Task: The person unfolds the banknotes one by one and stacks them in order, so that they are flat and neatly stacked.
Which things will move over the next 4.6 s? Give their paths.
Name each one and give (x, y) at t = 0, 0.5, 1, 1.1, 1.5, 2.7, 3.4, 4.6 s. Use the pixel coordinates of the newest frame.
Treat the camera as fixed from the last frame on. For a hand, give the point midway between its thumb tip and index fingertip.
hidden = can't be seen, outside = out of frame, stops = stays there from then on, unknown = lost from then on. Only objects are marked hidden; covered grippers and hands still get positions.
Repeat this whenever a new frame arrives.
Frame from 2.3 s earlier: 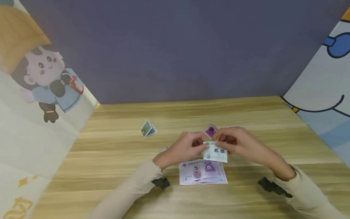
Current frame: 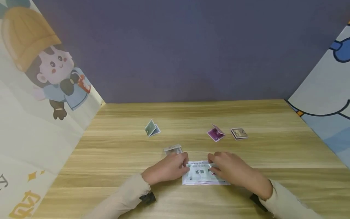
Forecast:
left hand: (189, 170) (191, 168) (191, 167) (192, 168) (193, 170) (178, 170) (169, 143) (170, 157)
right hand: (212, 169) (208, 167) (202, 175) (202, 176) (204, 178) (203, 166) (191, 143) (184, 157)

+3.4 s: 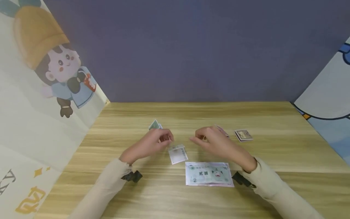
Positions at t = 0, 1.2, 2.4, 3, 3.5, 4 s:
white-grey 1 play banknote: (178, 155) (178, 156) (182, 139) (188, 143) (199, 160) (212, 162)
left hand: (173, 143) (173, 157) (180, 140) (179, 131) (193, 144) (195, 157)
right hand: (195, 144) (188, 158) (190, 137) (195, 139) (210, 156) (221, 156)

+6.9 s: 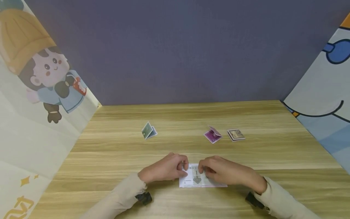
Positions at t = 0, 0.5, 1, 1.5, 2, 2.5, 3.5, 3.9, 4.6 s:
purple banknote: (213, 135) (213, 135) (213, 135) (213, 135) (213, 139) (206, 138) (196, 132) (197, 129) (193, 130)
left hand: (188, 175) (188, 175) (188, 162) (189, 146) (191, 143) (194, 139) (191, 133) (190, 133) (187, 131)
right hand: (205, 175) (205, 175) (219, 151) (223, 130) (218, 138) (207, 140) (198, 126) stops

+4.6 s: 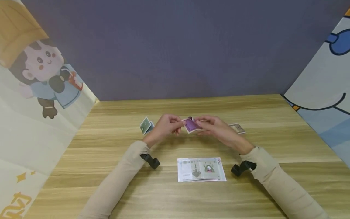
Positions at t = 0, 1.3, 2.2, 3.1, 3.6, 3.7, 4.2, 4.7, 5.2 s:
purple banknote: (191, 125) (200, 165) (199, 168) (199, 168) (199, 167) (199, 167) (198, 166) stops
left hand: (186, 126) (184, 167) (185, 168) (186, 166) (186, 168) (187, 168) (187, 165) (166, 146) (139, 125)
right hand: (198, 122) (211, 162) (207, 167) (202, 171) (202, 170) (202, 170) (207, 157) (198, 140) (166, 123)

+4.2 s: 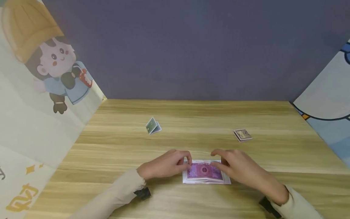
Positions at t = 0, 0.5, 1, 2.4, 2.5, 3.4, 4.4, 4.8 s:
dark green banknote: (153, 126) (153, 126) (153, 126) (150, 126) (150, 127) (162, 130) (195, 153) (197, 153)
left hand: (192, 168) (172, 148) (146, 125) (151, 129) (151, 129) (160, 130) (194, 153) (196, 154)
right hand: (213, 161) (204, 144) (173, 125) (155, 127) (155, 127) (164, 123) (204, 153) (205, 152)

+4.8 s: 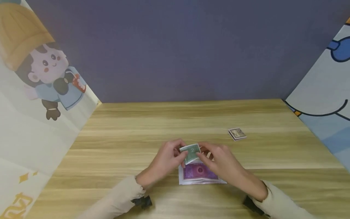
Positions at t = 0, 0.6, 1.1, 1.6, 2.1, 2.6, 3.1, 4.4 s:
dark green banknote: (191, 153) (190, 152) (196, 153) (198, 161) (200, 168) stops
left hand: (190, 154) (191, 150) (188, 149) (188, 157) (190, 166) (189, 166) (189, 166) (187, 159)
right hand: (198, 152) (197, 154) (208, 150) (216, 159) (217, 166) (219, 170) (202, 174) (227, 137)

